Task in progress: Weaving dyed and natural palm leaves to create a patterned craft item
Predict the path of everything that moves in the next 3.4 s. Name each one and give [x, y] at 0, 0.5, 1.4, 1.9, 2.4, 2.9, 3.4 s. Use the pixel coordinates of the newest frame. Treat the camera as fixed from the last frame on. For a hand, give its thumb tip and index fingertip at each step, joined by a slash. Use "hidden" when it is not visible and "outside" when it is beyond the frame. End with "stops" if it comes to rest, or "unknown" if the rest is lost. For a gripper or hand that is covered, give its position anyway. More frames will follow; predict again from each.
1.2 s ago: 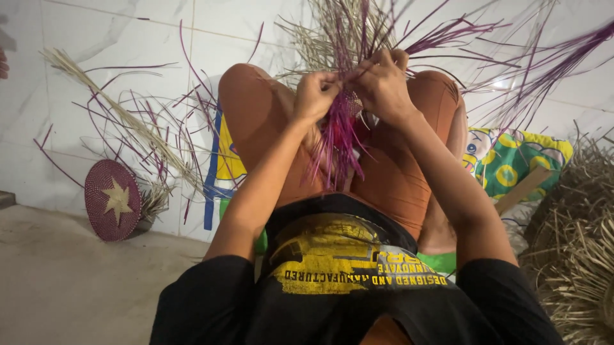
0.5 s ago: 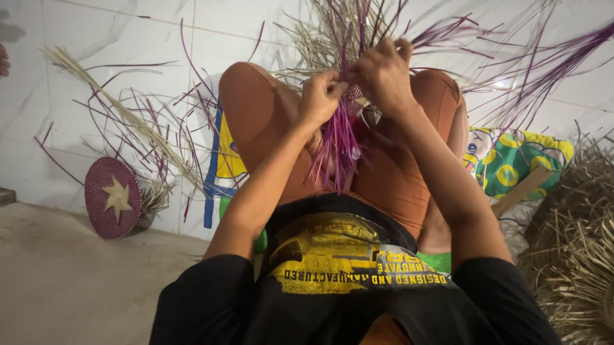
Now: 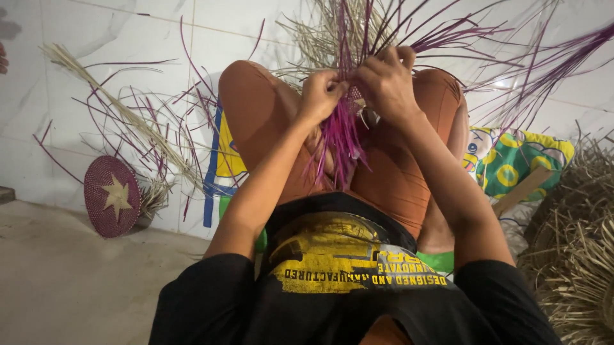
unfinished purple and natural palm-leaf weaving: [357, 92] [357, 95] [359, 90] [363, 90] [367, 85] [364, 86] [370, 87]
right hand: [351, 73]/[352, 75] [355, 83]/[353, 82] [366, 92]/[364, 89] [367, 60]/[367, 64] unknown

